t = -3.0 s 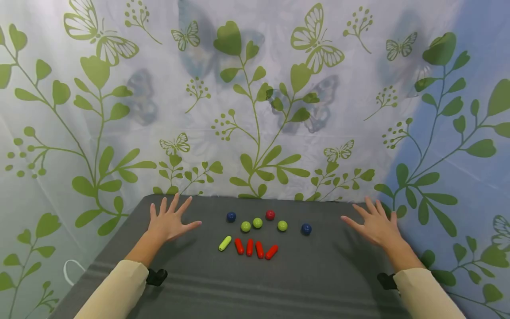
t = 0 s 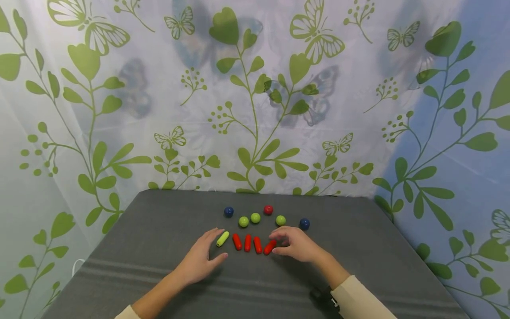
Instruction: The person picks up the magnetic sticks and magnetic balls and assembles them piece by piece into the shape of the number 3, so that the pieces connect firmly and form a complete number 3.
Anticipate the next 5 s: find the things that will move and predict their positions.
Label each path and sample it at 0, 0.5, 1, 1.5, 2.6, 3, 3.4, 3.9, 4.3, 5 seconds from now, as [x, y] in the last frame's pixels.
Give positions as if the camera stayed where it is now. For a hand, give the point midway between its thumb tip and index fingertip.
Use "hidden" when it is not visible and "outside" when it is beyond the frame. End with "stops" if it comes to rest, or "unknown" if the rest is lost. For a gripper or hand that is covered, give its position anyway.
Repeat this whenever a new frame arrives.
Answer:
red magnetic stick: [270, 247] [270, 247] [270, 247] [270, 252] [262, 277] [256, 285] [257, 290] [259, 294] [260, 295] [266, 292]
left hand: [229, 244] [238, 255] [240, 265] [241, 265] [255, 281] [257, 286] [258, 292] [259, 296] [259, 300] [266, 296]
right hand: [275, 246] [274, 246] [275, 248] [276, 254] [270, 281] [264, 289] [269, 284] [283, 262] [295, 243] [308, 221]

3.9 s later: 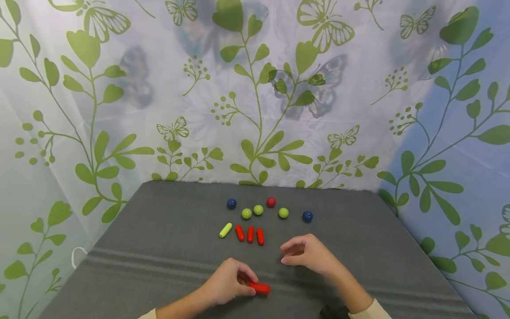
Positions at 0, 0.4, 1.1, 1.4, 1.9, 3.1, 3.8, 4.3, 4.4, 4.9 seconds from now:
red magnetic stick: [260, 288] [261, 290] [268, 287] [271, 286] stops
blue magnetic ball: [308, 216] [308, 216] [307, 216] [306, 216] [308, 217] [305, 224] [301, 239] [300, 250] [300, 252] [298, 267]
left hand: [260, 291] [261, 294] [267, 290] [270, 290] stops
right hand: [286, 257] [298, 238] [312, 216] [313, 214] [311, 214] [307, 223] [302, 240] [302, 251] [302, 254] [300, 267]

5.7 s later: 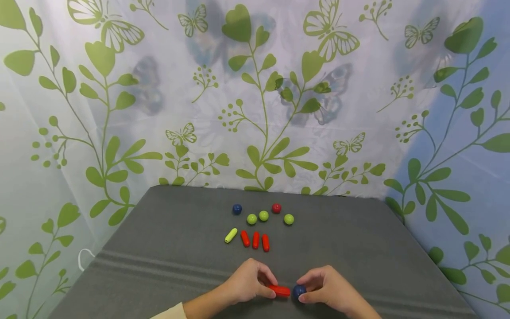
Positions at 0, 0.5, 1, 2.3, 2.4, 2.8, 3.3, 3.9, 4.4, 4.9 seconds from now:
blue magnetic ball: [237, 209] [237, 209] [237, 209] [237, 207] [237, 207] [238, 209] [236, 211] [238, 214] [238, 218] [244, 234]
left hand: [279, 294] [280, 295] [270, 264] [242, 209] [242, 209] [243, 209] [242, 212] [243, 215] [244, 220] [250, 237]

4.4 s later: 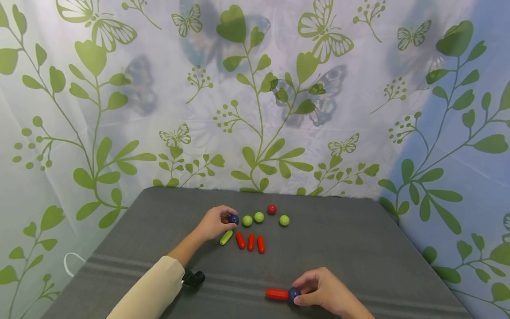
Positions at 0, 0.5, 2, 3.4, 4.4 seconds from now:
blue magnetic ball: [233, 220] [240, 236] [255, 282] stops
left hand: [240, 222] [246, 239] [261, 287] [273, 291] [274, 291]
right hand: [298, 296] [298, 296] [293, 290] [290, 274] [267, 240]

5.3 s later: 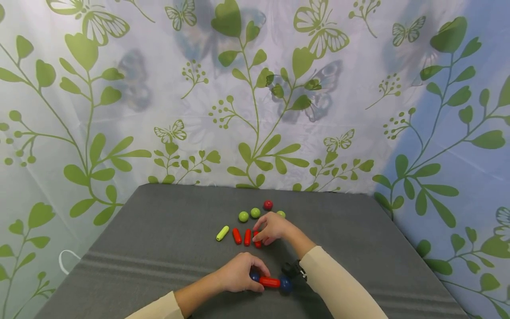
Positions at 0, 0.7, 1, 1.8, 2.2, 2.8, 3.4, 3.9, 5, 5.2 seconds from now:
red magnetic stick: [257, 239] [259, 238] [262, 238] [275, 240] [278, 243] [283, 252] [285, 260] [286, 266] stops
left hand: [270, 287] [274, 286] [277, 285] [284, 284] stops
right hand: [257, 237] [258, 238] [262, 237] [275, 237] [279, 240] [284, 248] [286, 256] [286, 262] [287, 263] [289, 257]

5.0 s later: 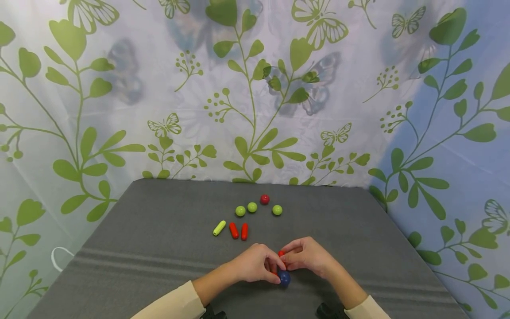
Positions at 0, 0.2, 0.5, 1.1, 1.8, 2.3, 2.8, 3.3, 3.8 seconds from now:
green magnetic ball: [277, 210] [277, 210] [277, 210] [277, 210] [277, 211] [276, 210] [277, 211] [280, 216] [284, 225]
right hand: [285, 258] [287, 252] [289, 234] [285, 213] [281, 210] [280, 209] [281, 210] [283, 215] [287, 225]

